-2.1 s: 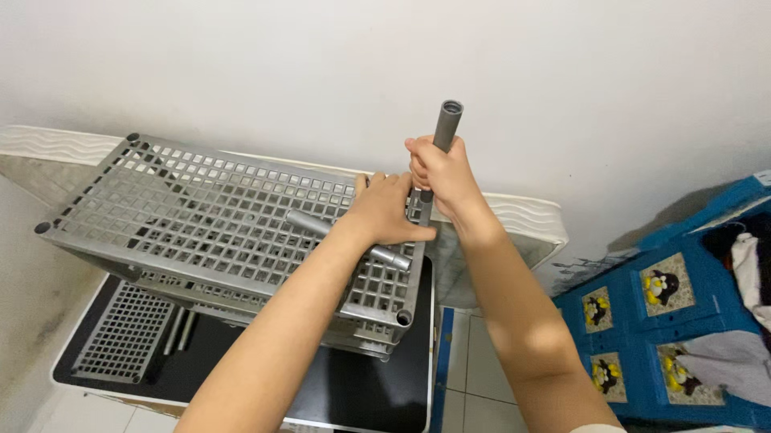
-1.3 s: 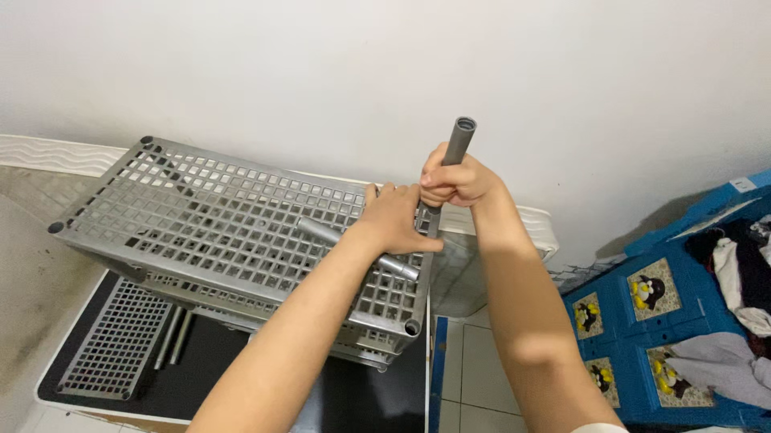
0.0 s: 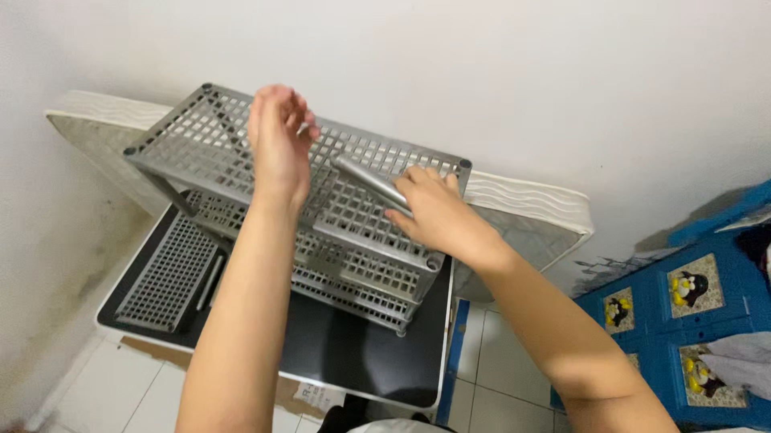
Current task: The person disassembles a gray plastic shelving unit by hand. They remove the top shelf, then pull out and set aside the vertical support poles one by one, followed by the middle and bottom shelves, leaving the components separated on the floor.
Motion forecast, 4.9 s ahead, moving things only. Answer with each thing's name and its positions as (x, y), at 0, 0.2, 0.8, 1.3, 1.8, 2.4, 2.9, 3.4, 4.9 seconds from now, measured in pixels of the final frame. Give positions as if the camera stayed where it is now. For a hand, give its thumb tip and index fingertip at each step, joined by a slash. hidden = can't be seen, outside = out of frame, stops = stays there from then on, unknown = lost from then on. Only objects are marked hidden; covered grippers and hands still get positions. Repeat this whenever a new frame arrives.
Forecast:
gray plastic support pole: (377, 185) (374, 190) (211, 326) (201, 291) (235, 269) (171, 228) (171, 228) (171, 228) hidden
gray plastic support pole: (355, 190) (348, 189) (213, 330) (221, 289) (229, 274) (160, 228) (160, 228) (160, 228) hidden
gray plastic grid shelf: (301, 171) (301, 171) (301, 171) (301, 171) (301, 171) (301, 171) (301, 171) (301, 171) (276, 142)
left hand: (287, 96)/(291, 103) (331, 231)/(323, 236) (210, 301)/(249, 298) (196, 327)/(201, 325) (217, 311)/(215, 318) (195, 283)/(199, 273) (231, 236)/(234, 215) (217, 224)/(222, 205) (191, 120)/(214, 133)
right hand: (388, 218)/(394, 183) (388, 219)/(394, 196) (237, 350)/(238, 348) (220, 309)/(232, 315) (243, 293)/(265, 284) (210, 285)/(210, 279) (152, 207)/(169, 174) (175, 195)/(176, 215) (190, 202)/(198, 197)

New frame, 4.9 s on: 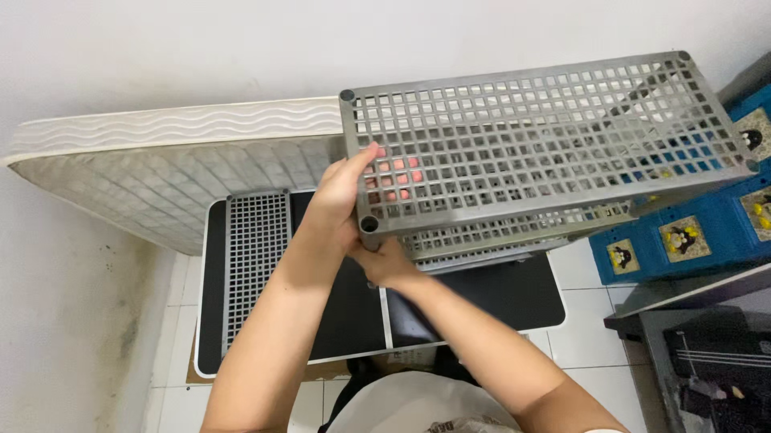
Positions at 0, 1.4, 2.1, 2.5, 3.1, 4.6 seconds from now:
gray plastic grid shelf: (536, 138) (513, 126) (525, 114) (531, 113) (533, 130) (516, 122)
left hand: (372, 145)/(400, 152) (360, 139)/(382, 146) (366, 257)/(353, 212) (411, 224)/(393, 235) (403, 235)/(400, 242) (412, 248)/(390, 248)
right hand: (349, 244)/(351, 234) (345, 229)/(345, 229) (403, 289)/(400, 223) (459, 162)/(425, 129) (456, 187)/(437, 144) (516, 229)/(493, 217)

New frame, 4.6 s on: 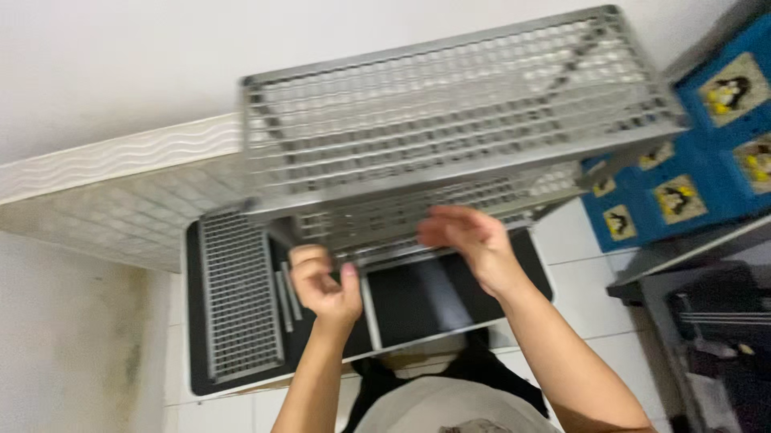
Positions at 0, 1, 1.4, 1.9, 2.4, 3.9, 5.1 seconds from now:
gray plastic grid shelf: (452, 108) (467, 87) (474, 89) (507, 85) (502, 91) (457, 124) (462, 143)
left hand: (350, 256)/(325, 259) (633, 123)/(617, 102) (622, 139)/(617, 113) (663, 133)/(652, 108) (648, 203)/(595, 203) (664, 74)/(628, 34) (279, 228)/(256, 181)
right hand: (461, 224)/(441, 212) (555, 171)/(546, 164) (573, 168)/(568, 153) (568, 181)/(571, 175) (600, 158)/(591, 140) (555, 92)/(521, 105) (634, 200)/(627, 209)

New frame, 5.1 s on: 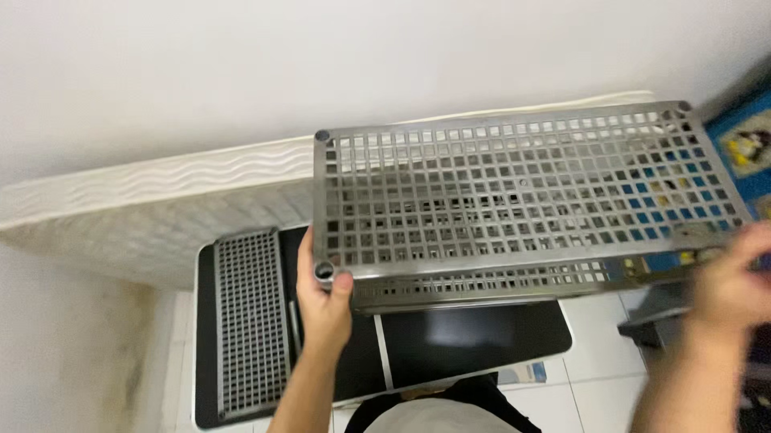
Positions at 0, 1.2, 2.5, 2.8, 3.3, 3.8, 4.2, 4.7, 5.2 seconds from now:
gray plastic grid shelf: (518, 192) (503, 210) (518, 172) (516, 190) (485, 156) (462, 151) (462, 110) (437, 91) (436, 114)
left hand: (350, 277)/(319, 223) (385, 152)/(373, 161) (369, 131)/(373, 145) (358, 140)/(366, 144) (332, 125)/(339, 137) (328, 128)/(333, 143) (313, 117)/(323, 136) (298, 118)/(310, 136) (312, 142)/(318, 154)
right hand: (696, 257)/(687, 265) (336, 232)/(341, 201) (311, 192)/(312, 158) (313, 220)/(315, 182) (354, 295)/(340, 247) (332, 281)/(338, 291) (346, 282)/(358, 292) (362, 282)/(371, 278) (448, 212)/(393, 214)

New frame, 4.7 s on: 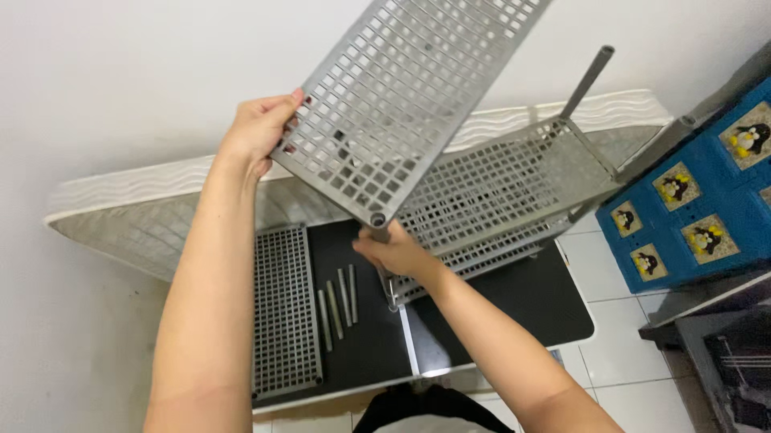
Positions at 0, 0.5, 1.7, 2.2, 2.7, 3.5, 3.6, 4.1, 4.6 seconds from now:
gray plastic grid shelf: (419, 72) (418, 88) (524, 124) (311, 273) (261, 369) (278, 346) (286, 350) (251, 353) (251, 353)
gray plastic support pole: (382, 241) (382, 241) (382, 241) (382, 241) (382, 241) (382, 241) (382, 241) (382, 241) (401, 285)
left hand: (302, 91)/(311, 110) (314, 113)/(318, 127) (369, 224)/(377, 206) (316, 344)/(287, 316) (278, 411)/(238, 405) (303, 415)/(283, 394) (302, 411)/(282, 394) (371, 355)/(360, 322) (417, 304)/(414, 300)
right hand: (358, 245)/(366, 241) (430, 166)/(384, 176) (554, 220)/(510, 193) (408, 361)/(379, 321) (318, 426)/(320, 385) (334, 405)/(338, 382) (335, 393)/(336, 375) (397, 329)/(400, 320) (375, 286)/(388, 300)

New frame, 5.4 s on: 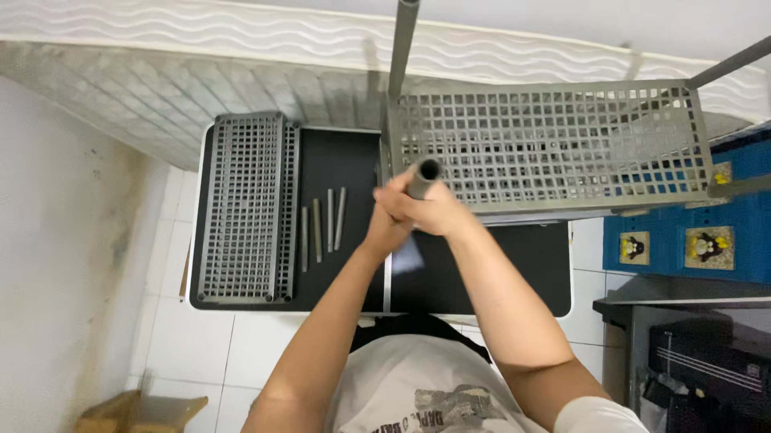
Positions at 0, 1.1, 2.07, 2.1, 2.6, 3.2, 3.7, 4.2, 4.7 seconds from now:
gray plastic support pole: (417, 190) (339, 229) (315, 216) (314, 216) (296, 206) (296, 206) (296, 206) (296, 206) hidden
gray plastic support pole: (401, 48) hidden (401, 83) (400, 84) (398, 87) (359, 107) (341, 224) (308, 214) hidden
left hand: (415, 209)/(415, 198) (301, 284)/(299, 277) (397, 116)/(405, 114) (405, 118)/(408, 116) (388, 117)/(394, 141) (349, 150)/(360, 151) (277, 261)/(283, 260) (296, 246)/(299, 242) (507, 252)/(508, 233)
right hand: (382, 185)/(396, 205) (336, 244)/(347, 225) (360, 68)/(394, 60) (361, 61)/(386, 67) (369, 65)/(382, 98) (342, 117)/(350, 73) (335, 228)/(350, 206) (329, 255)/(330, 237) (601, 238)/(596, 230)

